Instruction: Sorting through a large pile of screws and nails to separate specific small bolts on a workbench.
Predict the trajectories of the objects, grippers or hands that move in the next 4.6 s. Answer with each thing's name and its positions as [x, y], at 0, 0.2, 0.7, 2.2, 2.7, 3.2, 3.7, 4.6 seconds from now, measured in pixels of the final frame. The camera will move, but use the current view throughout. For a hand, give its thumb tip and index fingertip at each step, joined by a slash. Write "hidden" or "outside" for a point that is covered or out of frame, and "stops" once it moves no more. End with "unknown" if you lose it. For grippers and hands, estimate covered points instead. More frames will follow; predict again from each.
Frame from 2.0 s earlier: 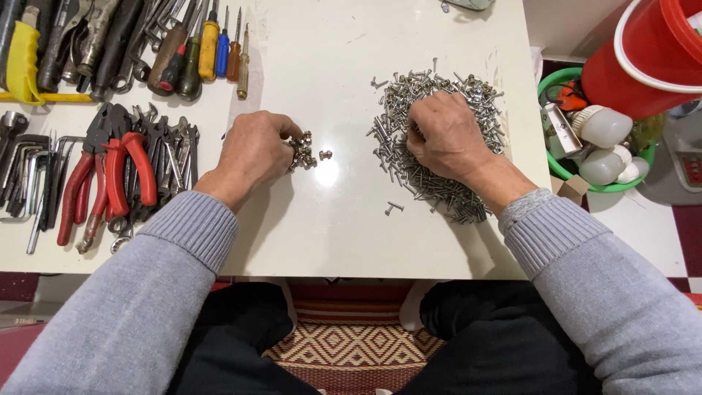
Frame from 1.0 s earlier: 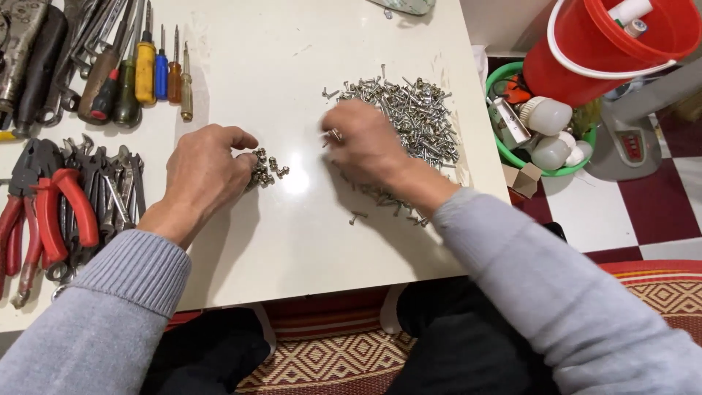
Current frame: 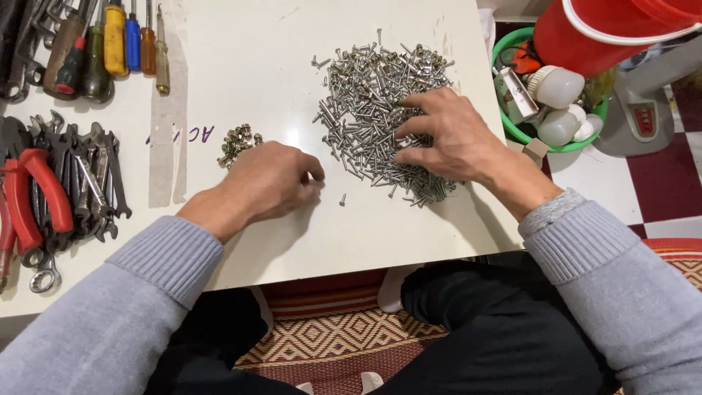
left hand: [312, 184]/[322, 177] [328, 191]/[337, 176] [343, 187]/[350, 167] [382, 196]/[397, 185] [379, 197]/[393, 185] [397, 196]/[407, 184] [388, 192]/[388, 186] [404, 165]/[405, 152]
right hand: [397, 154]/[396, 140] [381, 162]/[375, 147] [419, 139]/[417, 123] [442, 168]/[450, 158] [457, 157]/[458, 150] [462, 167]/[459, 164] [454, 142]/[452, 137] [456, 142]/[452, 133]

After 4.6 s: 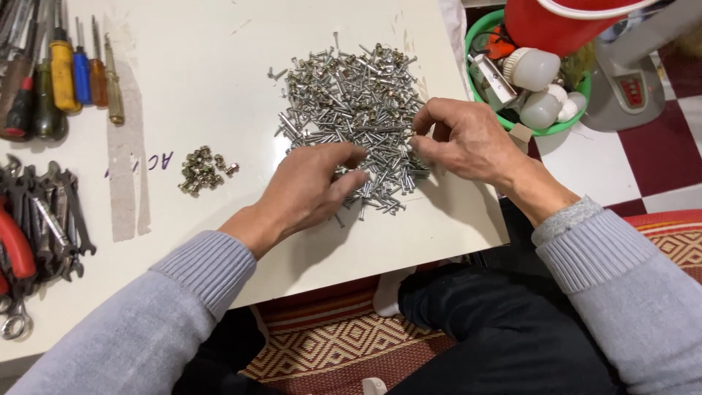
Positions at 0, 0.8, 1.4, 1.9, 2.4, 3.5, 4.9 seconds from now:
small brass-coloured bolt: hidden [268, 156] [225, 156] [234, 152] stops
left hand: [363, 172]/[366, 158] [266, 167]/[264, 158] [214, 157]/[206, 158] [209, 139]/[206, 137] [307, 155]/[328, 148] [210, 145]/[213, 129] [331, 172]/[335, 165]
right hand: [417, 143]/[413, 134] [423, 130]/[418, 124] [412, 159]/[406, 151] [412, 149]/[410, 142] [330, 142]/[334, 143] [364, 175]/[358, 176] [374, 116]/[376, 110]

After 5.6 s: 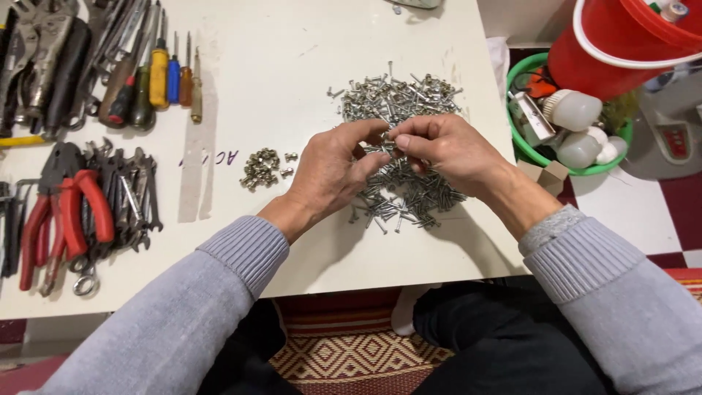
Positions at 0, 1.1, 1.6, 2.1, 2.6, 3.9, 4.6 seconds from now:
small brass-coloured bolt: [388, 143] [330, 155] [325, 149] [277, 147] hidden hidden hidden
left hand: [386, 155]/[390, 129] [320, 157]/[328, 152] [321, 158]/[327, 146] [271, 150]/[270, 140] [261, 157]/[260, 151] [340, 147]/[342, 136] [339, 149]/[341, 135]
right hand: [400, 141]/[390, 142] [331, 160]/[330, 157] [328, 149]/[326, 159] [408, 118]/[406, 115] [410, 129]/[400, 120] [350, 143]/[340, 131] [344, 140]/[339, 142]

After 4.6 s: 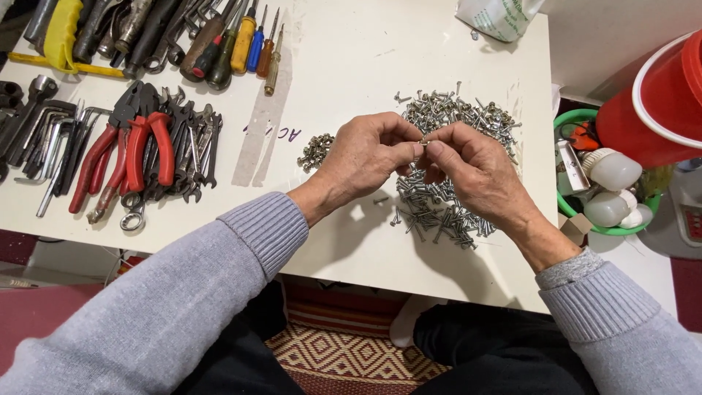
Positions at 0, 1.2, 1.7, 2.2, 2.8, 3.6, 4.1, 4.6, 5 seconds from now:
small brass-coloured bolt: [423, 143] [331, 137] hidden hidden hidden hidden hidden hidden hidden
small brass-coloured bolt: hidden hidden hidden hidden hidden [425, 138] [422, 141] [420, 146] [385, 133]
left hand: [423, 152]/[425, 138] [329, 142]/[328, 131] [340, 144]/[337, 134] [355, 151]/[355, 142] [429, 152]/[427, 142] [421, 148]/[420, 137] [422, 149]/[420, 140] [418, 141]/[415, 157] [382, 137]/[375, 132]
right hand: [431, 144]/[422, 145] [452, 140]/[442, 129] [473, 137]/[462, 129] [453, 143]/[451, 139] [428, 153]/[427, 148] [427, 148]/[423, 133] [429, 143]/[421, 143] [426, 150]/[421, 149] [467, 134]/[462, 125]

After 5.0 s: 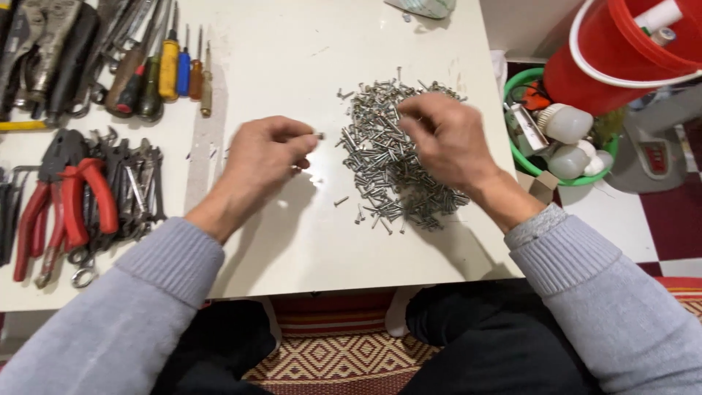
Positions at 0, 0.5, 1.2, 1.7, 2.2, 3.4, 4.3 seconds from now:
small brass-coloured bolt: [320, 136] [283, 149] hidden hidden hidden hidden hidden
small brass-coloured bolt: hidden hidden hidden hidden [373, 135] [365, 134] [278, 146]
left hand: [316, 141]/[312, 136] [275, 154]/[274, 146] [325, 168]/[323, 161] [333, 165]/[330, 160] [368, 142]/[369, 131] [363, 139]/[363, 129] [272, 146]/[269, 140]
right hand: [403, 121]/[397, 113] [442, 142]/[436, 136] [424, 138]/[417, 134] [423, 130]/[426, 128] [374, 142]/[372, 134] [371, 136]/[366, 144] [457, 134]/[457, 122]

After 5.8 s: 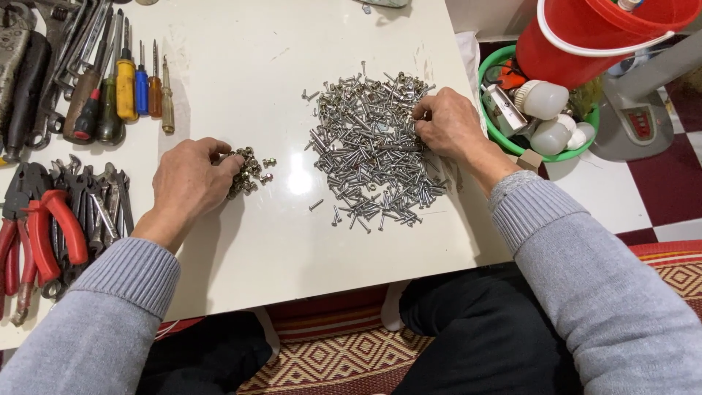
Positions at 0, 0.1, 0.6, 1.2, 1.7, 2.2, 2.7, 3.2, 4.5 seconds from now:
small brass-coloured bolt: hidden hidden [386, 117] [324, 146] [290, 142] [246, 153] hidden hidden hidden
small brass-coloured bolt: hidden hidden hidden hidden hidden hidden hidden [365, 115] [302, 139]
left hand: [235, 158]/[224, 149] [235, 156]/[223, 148] [304, 146]/[303, 134] [323, 153]/[325, 136] [287, 147]/[286, 134] [240, 162]/[239, 151] [242, 159]/[240, 151] [300, 156]/[299, 146] [307, 139]/[309, 132]
right hand: [420, 124]/[415, 118] [420, 123]/[415, 118] [391, 122]/[387, 110] [328, 152]/[319, 141] [363, 107]/[360, 113] [412, 115]/[402, 106] [409, 116]/[403, 112] [367, 121]/[366, 115] [302, 143]/[290, 129]

